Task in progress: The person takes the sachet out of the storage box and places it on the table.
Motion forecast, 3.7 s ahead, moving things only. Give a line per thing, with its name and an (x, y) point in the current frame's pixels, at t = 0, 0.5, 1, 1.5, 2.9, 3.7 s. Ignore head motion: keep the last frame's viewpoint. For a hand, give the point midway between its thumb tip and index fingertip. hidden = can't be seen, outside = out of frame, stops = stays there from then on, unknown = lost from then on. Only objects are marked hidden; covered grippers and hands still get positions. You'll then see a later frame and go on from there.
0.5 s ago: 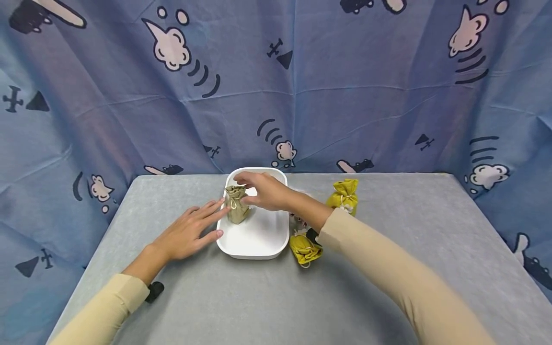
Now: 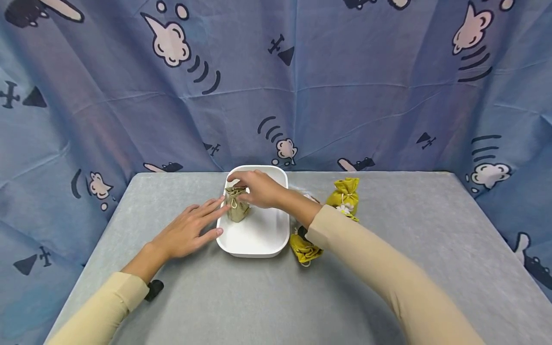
beige drawstring sachet: (237, 206) (239, 206) (246, 197) (268, 188) (331, 198) (347, 224)
right hand: (242, 190) (245, 189) (252, 178) (275, 167) (348, 175) (362, 196)

